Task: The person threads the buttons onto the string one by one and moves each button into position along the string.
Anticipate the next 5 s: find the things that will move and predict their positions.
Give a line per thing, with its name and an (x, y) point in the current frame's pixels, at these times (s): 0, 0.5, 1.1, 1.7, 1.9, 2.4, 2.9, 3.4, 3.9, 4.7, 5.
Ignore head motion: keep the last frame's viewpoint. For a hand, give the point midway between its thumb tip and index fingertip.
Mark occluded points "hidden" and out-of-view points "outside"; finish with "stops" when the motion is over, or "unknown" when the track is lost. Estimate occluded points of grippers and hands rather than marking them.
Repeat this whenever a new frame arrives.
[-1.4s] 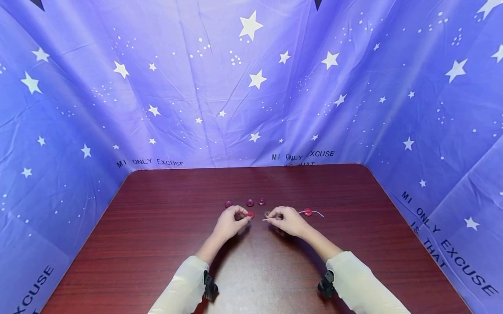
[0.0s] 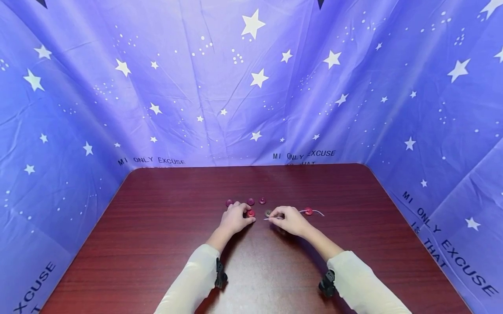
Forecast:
thin pale string: (299, 211) (299, 211) (300, 211) (300, 211) (301, 210) (301, 210) (301, 210) (301, 210) (301, 211) (270, 215) (270, 213)

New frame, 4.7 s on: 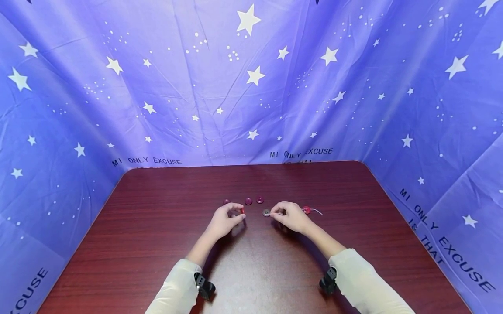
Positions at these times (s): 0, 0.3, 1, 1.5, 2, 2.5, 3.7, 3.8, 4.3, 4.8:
red button: (242, 211) (244, 210) (249, 210) (253, 212) (255, 212) stops
thin pale string: (268, 215) (268, 213) (266, 212) (301, 211) stops
left hand: (247, 214) (249, 214) (252, 214) (256, 214) (259, 215) stops

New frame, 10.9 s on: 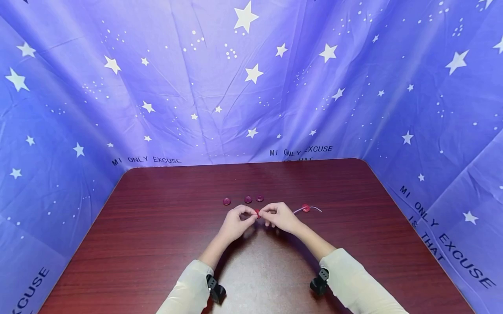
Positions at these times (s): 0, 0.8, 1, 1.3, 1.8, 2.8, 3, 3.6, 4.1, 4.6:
red button: (257, 214) (257, 212) (258, 213) (258, 214) (263, 216) (271, 214) (273, 214) (279, 213) (281, 212) (284, 213)
thin pale string: (295, 211) (294, 211) (294, 211) (294, 211) (296, 210) (264, 216) (266, 216) (270, 215) (272, 215) (275, 215)
right hand: (263, 216) (260, 214) (260, 216) (261, 217) (266, 218) (275, 216) (277, 216) (282, 215) (285, 215) (287, 215)

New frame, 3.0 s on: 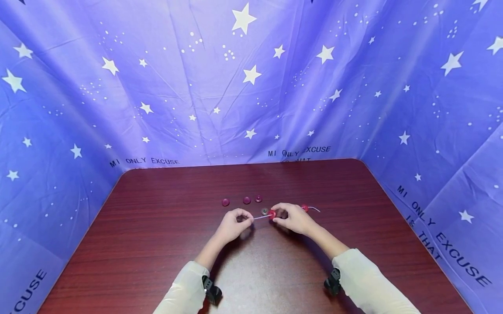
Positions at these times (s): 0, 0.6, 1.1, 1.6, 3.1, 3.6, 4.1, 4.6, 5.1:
red button: (272, 215) (277, 213) (280, 213) (282, 213) (293, 210) (296, 208) (297, 208) stops
thin pale string: (265, 216) (269, 216) (271, 215) (274, 215) (278, 214) stops
right hand: (276, 217) (281, 216) (283, 215) (286, 216) (297, 213) (300, 211) stops

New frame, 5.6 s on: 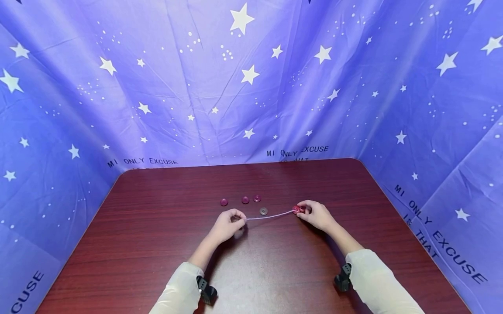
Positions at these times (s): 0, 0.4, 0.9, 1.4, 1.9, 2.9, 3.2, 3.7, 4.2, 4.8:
thin pale string: (278, 215) (279, 214) (279, 214) (279, 216) (264, 216) (292, 211) (292, 211) (260, 214) (263, 213) (268, 211)
left hand: (248, 222) (249, 221) (251, 219) (254, 216) (258, 216) (260, 216) (260, 217) (260, 217) (259, 217) (264, 216)
right hand: (301, 211) (302, 210) (295, 207) (283, 207) (269, 212) (262, 217) (262, 218) (264, 218) (269, 216) (275, 213)

